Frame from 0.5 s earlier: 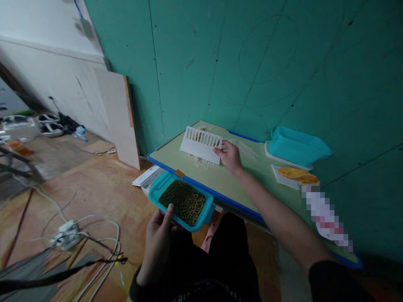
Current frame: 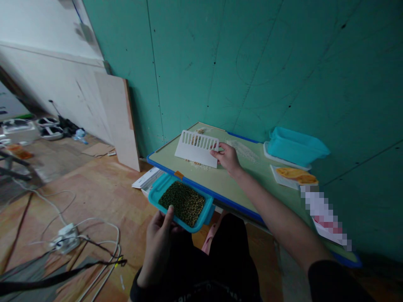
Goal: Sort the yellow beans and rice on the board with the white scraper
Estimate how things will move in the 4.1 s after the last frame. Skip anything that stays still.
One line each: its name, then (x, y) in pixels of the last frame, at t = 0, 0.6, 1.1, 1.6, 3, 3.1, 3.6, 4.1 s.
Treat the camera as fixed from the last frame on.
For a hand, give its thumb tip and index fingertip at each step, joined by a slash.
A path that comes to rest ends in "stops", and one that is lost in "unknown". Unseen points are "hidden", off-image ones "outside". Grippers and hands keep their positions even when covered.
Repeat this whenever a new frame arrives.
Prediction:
white slotted scraper: (198, 148) (194, 151) (193, 153) (194, 153) (189, 157) (188, 157) (187, 156) (182, 159)
pile of mixed yellow beans and rice: (198, 164) (193, 166) (198, 134) (198, 135) stops
left hand: (174, 207)/(174, 214) (174, 209)/(173, 216) (175, 208)/(174, 213) (174, 208)/(174, 216) (174, 207)/(174, 213) (174, 207)/(175, 214) (168, 197)/(167, 202) (165, 192)/(164, 198)
right hand: (209, 152)/(211, 148) (207, 154)/(208, 151) (206, 155)/(207, 152) (207, 155)/(209, 152) (202, 158)/(204, 155) (202, 158)/(204, 155) (199, 163)/(200, 160) (195, 166)/(194, 165)

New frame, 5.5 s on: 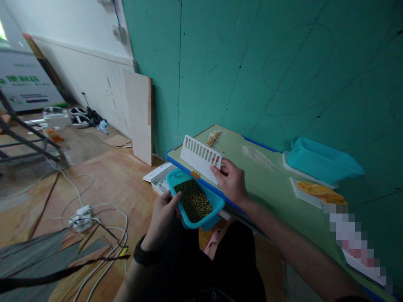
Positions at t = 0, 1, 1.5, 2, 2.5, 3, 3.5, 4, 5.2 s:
white slotted scraper: (200, 159) (210, 164) (217, 159) (213, 161) (210, 161) (209, 160) (207, 162) (206, 164) (187, 170)
turquoise plastic container of beans: (195, 200) (198, 208) (200, 208) (201, 208) (200, 209) (200, 208) (200, 208) (201, 207) (193, 207)
left hand: (184, 192)/(181, 197) (196, 209)/(191, 217) (196, 211)/(194, 222) (197, 210)/(194, 221) (197, 211)/(194, 221) (196, 211)/(194, 221) (196, 210)/(193, 221) (197, 209)/(193, 221) (190, 210)/(188, 217)
right hand: (212, 167)/(212, 164) (225, 168)/(226, 166) (229, 162)/(231, 160) (226, 165)/(227, 161) (223, 165)/(224, 162) (220, 164)/(222, 161) (219, 166)/(221, 162) (219, 167)/(221, 164) (204, 186)/(199, 182)

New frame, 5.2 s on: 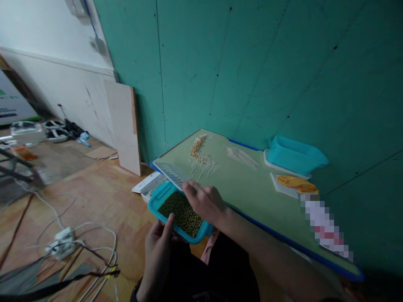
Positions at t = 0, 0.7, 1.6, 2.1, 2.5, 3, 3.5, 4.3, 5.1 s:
white slotted scraper: (171, 176) (192, 172) (218, 168) (228, 150) (227, 150) (218, 148) (231, 149) (231, 151) (234, 152)
right hand: (190, 190)/(185, 187) (204, 187)/(198, 184) (241, 185)/(230, 180) (238, 162)/(234, 156) (235, 158)/(235, 154) (223, 153)/(225, 149) (235, 155)/(236, 149) (235, 156)/(237, 149) (237, 158)/(239, 151)

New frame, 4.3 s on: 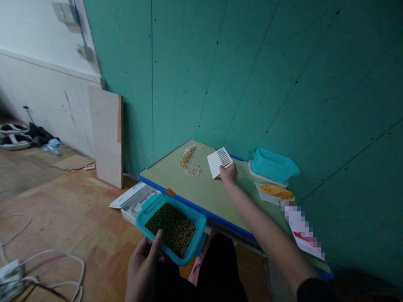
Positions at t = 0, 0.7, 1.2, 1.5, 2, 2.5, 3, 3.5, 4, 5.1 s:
white slotted scraper: (219, 162) (222, 163) (217, 155) (218, 156) (211, 152) (200, 156) (197, 156) (192, 157) (188, 159) (184, 162)
pile of mixed yellow beans and rice: (188, 161) (188, 161) (188, 161) (188, 161) (188, 161) (190, 166) (189, 168) (189, 169) (188, 169) (185, 171)
left hand: (164, 233)/(161, 247) (165, 233)/(160, 248) (165, 235)/(162, 244) (166, 235)/(162, 243) (166, 235)/(162, 244) (166, 232)/(164, 239) (166, 233)/(165, 239) (165, 233)/(165, 238) (164, 233)/(164, 238) (160, 233)/(161, 238)
right hand: (223, 167)/(224, 160) (225, 168)/(226, 162) (218, 161)/(221, 155) (217, 162)/(221, 156) (216, 159)/(220, 156) (208, 159)/(210, 159) (206, 158)/(208, 158) (201, 160)/(203, 160) (197, 162)/(198, 162) (194, 163)/(196, 165)

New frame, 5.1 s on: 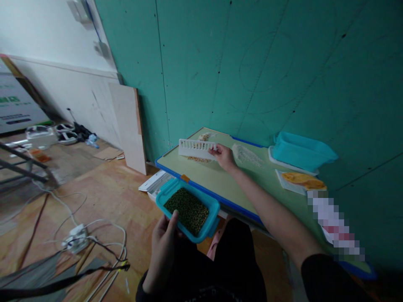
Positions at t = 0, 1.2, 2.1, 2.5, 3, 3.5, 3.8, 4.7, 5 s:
white slotted scraper: (198, 149) (194, 151) (192, 154) (192, 155) (193, 156) (192, 156) (193, 155) (229, 172) (223, 175)
pile of mixed yellow beans and rice: (199, 159) (197, 160) (198, 149) stops
right hand: (208, 150)/(210, 152) (206, 152)/(207, 153) (204, 154)/(205, 155) (204, 155)/(205, 155) (204, 155)/(205, 155) (204, 155)/(205, 155) (203, 155)/(205, 155) (242, 180)/(243, 180) (235, 184)/(235, 184)

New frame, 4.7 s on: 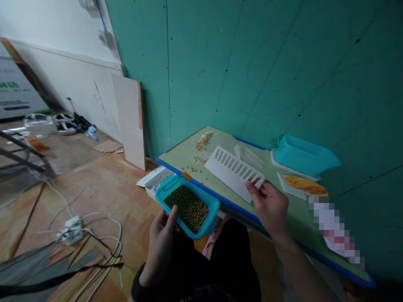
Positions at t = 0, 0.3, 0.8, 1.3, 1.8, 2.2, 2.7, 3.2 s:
white slotted scraper: (233, 173) (226, 175) (216, 181) (215, 172) (210, 174) (208, 173) (198, 173) (186, 180)
turquoise plastic container of beans: (187, 207) (188, 207) (185, 203) (183, 201) (182, 203) (178, 203) (178, 201) (181, 205)
left hand: (178, 208)/(178, 217) (178, 206)/(179, 212) (175, 201)/(176, 207) (173, 198)/(174, 206) (170, 200)/(169, 210) (164, 199)/(165, 201) (164, 197)/(167, 197) (169, 204)/(172, 204)
right hand: (246, 182)/(246, 181) (239, 185)/(238, 185) (230, 192)/(230, 194) (226, 182)/(226, 183) (223, 183)/(222, 184) (221, 183)/(220, 183) (212, 181)/(211, 180) (210, 192)/(197, 185)

